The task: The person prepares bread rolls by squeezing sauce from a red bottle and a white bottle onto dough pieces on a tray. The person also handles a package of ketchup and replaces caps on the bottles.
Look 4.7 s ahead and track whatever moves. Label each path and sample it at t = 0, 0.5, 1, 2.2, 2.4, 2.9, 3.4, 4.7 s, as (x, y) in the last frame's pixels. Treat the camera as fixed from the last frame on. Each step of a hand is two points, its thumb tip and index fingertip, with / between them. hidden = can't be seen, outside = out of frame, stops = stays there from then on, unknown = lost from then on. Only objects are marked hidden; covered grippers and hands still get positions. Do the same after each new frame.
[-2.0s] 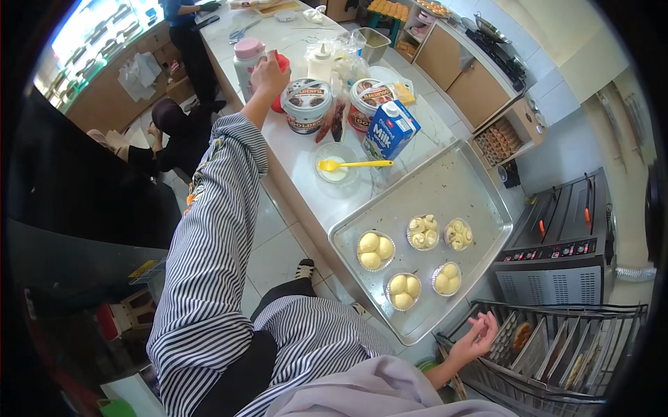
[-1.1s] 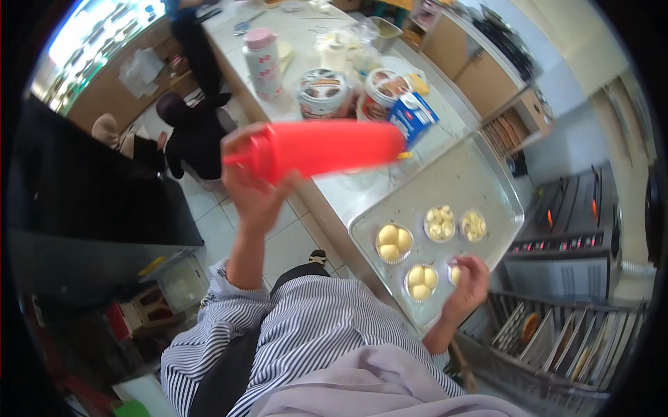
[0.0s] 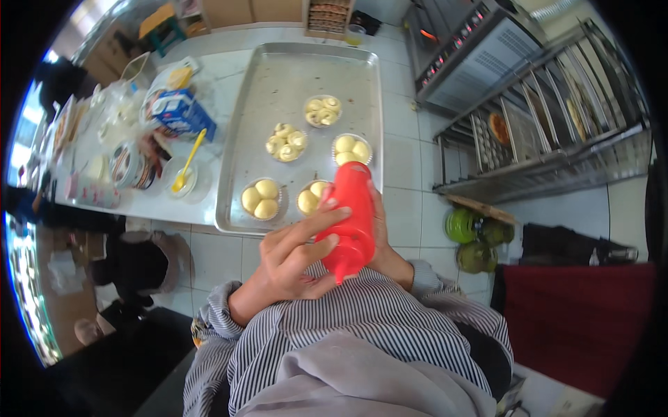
red squeeze bottle: (350, 212) (362, 177) (343, 68) (281, 98) (278, 99) (275, 101) (277, 100) (298, 85)
red nozzle cap: (343, 262) (331, 225) (287, 102) (264, 140) (261, 142) (260, 145) (263, 144) (277, 127)
left hand: (352, 268)/(334, 238) (353, 223)/(317, 202) (170, 211)/(168, 222) (179, 206)/(177, 218) unknown
right hand: (371, 179)/(334, 183) (396, 146)/(356, 141) (326, 72)/(344, 45) (268, 104)/(272, 79) (264, 106)/(269, 81) (263, 110)/(267, 85) (265, 107)/(270, 82) (282, 86)/(292, 67)

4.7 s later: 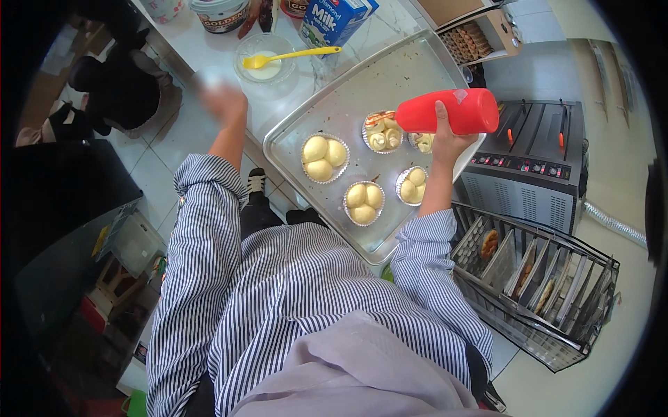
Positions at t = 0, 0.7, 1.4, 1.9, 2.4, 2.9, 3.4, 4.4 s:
red squeeze bottle: (449, 112) (457, 118) (438, 116) (450, 117) (458, 126) (470, 155) (379, 150) (181, 68)
red nozzle cap: (397, 116) (401, 114) (383, 121) (400, 119) (407, 125) (442, 138) (389, 186) (171, 60)
right hand: (440, 99)/(459, 95) (448, 110)/(480, 104) (426, 118)/(459, 102) (437, 113)/(469, 103) (446, 123)/(478, 114) (489, 158)/(484, 146) (413, 141)/(377, 123) (312, 154)/(283, 136)

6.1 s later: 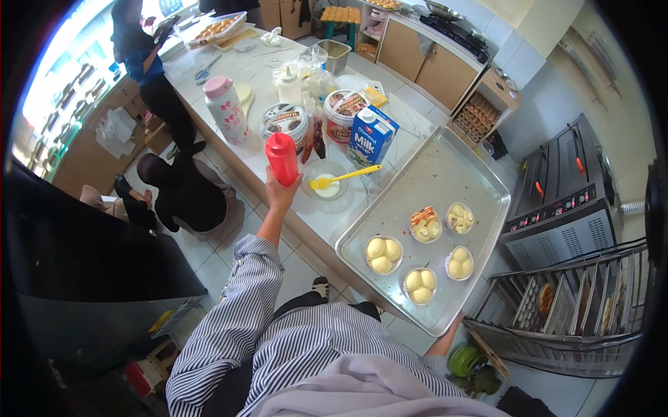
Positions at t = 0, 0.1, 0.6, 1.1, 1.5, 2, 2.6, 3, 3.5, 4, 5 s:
red squeeze bottle: (282, 162) (281, 162) (267, 162) (327, 273) (308, 293) (296, 304) (300, 287) (304, 284) (307, 293) (300, 280) (266, 195)
red nozzle cap: (279, 142) (277, 144) (263, 134) (393, 268) (388, 272) (381, 286) (375, 256) (360, 259) (365, 271) (408, 271) (361, 250)
left hand: (302, 172)/(278, 160) (301, 175)/(276, 163) (287, 180)/(264, 169) (315, 260)/(304, 237) (312, 289)/(305, 258) (299, 303)/(310, 267) (287, 314)/(320, 291) (296, 309)/(325, 279) (291, 316)/(326, 301) (296, 315)/(322, 291) (291, 222)/(276, 197)
right hand: (453, 302)/(453, 302) (448, 300)/(448, 300) (479, 306)/(477, 304) (384, 276)/(401, 244) (366, 276)/(381, 259) (360, 292)/(370, 267) (359, 298)/(348, 249) (352, 278)/(352, 248) (378, 294)/(361, 280) (412, 291)/(419, 250) (363, 251)/(366, 232)

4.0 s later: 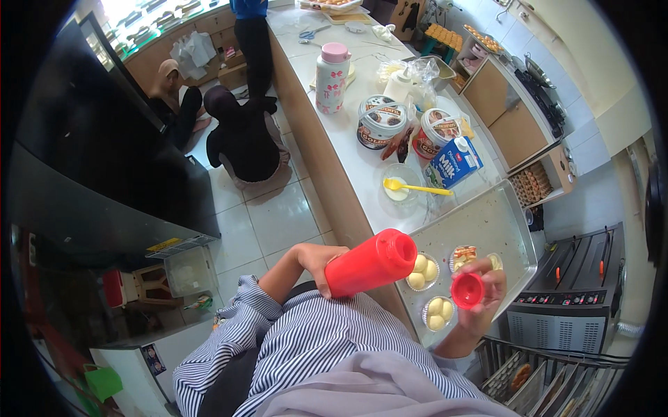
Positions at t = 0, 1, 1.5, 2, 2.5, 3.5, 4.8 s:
red squeeze bottle: (371, 264) (359, 173) (365, 156) stops
red nozzle cap: (468, 290) (415, 259) (389, 229) (388, 219) stops
left hand: (330, 296)/(363, 282) (354, 207)/(348, 179) (369, 181)/(356, 155) (372, 176)/(356, 148) (342, 198)/(324, 175) (310, 290)/(303, 285) (273, 289)/(271, 285)
right hand: (463, 308)/(478, 276) (418, 260)/(424, 245) (382, 226)/(395, 216) (388, 217)/(396, 216) (364, 264)/(367, 262) (365, 307)/(359, 303) (338, 367)/(337, 366)

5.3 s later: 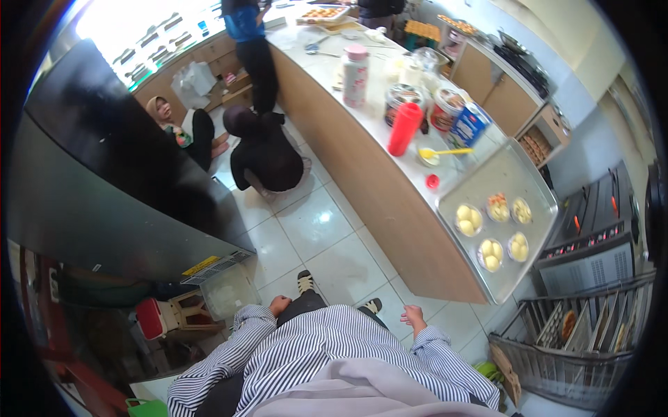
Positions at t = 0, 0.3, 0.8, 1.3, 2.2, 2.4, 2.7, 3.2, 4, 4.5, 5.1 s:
green ketchup pouch: (179, 137) (179, 137) (179, 137) (188, 138) (217, 98) (246, 68) (305, 44) (377, 64) (381, 69) (390, 66) (392, 71)
left hand: (290, 300)/(287, 299) (273, 286)/(272, 287) (222, 176)/(216, 174) (177, 145)/(179, 135) (207, 110)/(205, 109) (226, 79)/(227, 79) (299, 44)/(304, 39) (352, 87)/(356, 66) (345, 97)/(354, 63) (347, 90)/(361, 69) (351, 90)/(361, 78)
right hand: (402, 304)/(402, 304) (363, 286)/(364, 284) (387, 278)/(386, 281) (369, 208)/(368, 210) (280, 148)/(291, 131) (263, 125)/(273, 95) (282, 126)/(298, 96) (327, 129)/(340, 117) (330, 121)/(341, 109) (336, 108)/(349, 101) (338, 109)/(348, 103)

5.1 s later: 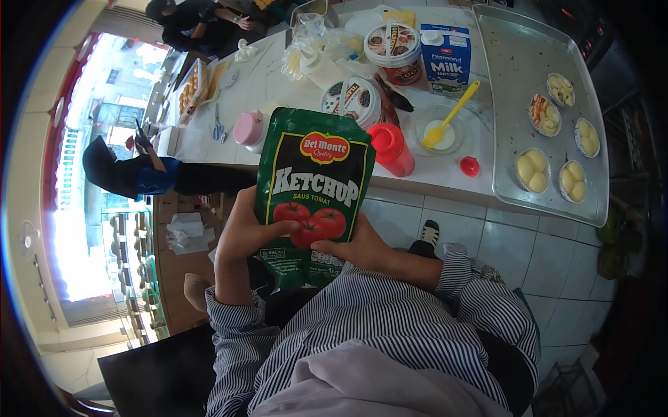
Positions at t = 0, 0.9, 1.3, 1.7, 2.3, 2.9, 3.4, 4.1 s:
left hand: (301, 228)/(291, 195) (300, 218)/(289, 184) (300, 211)/(294, 187) (296, 206)/(292, 187) (299, 205)/(294, 186) (296, 197)/(296, 182) (294, 194)/(296, 181) (308, 185)/(300, 165)
right hand: (315, 248)/(312, 213) (317, 238)/(314, 212) (320, 230)/(313, 212) (325, 222)/(315, 201) (321, 218)/(319, 191) (323, 213)/(322, 191) (327, 205)/(326, 179) (326, 201)/(325, 180)

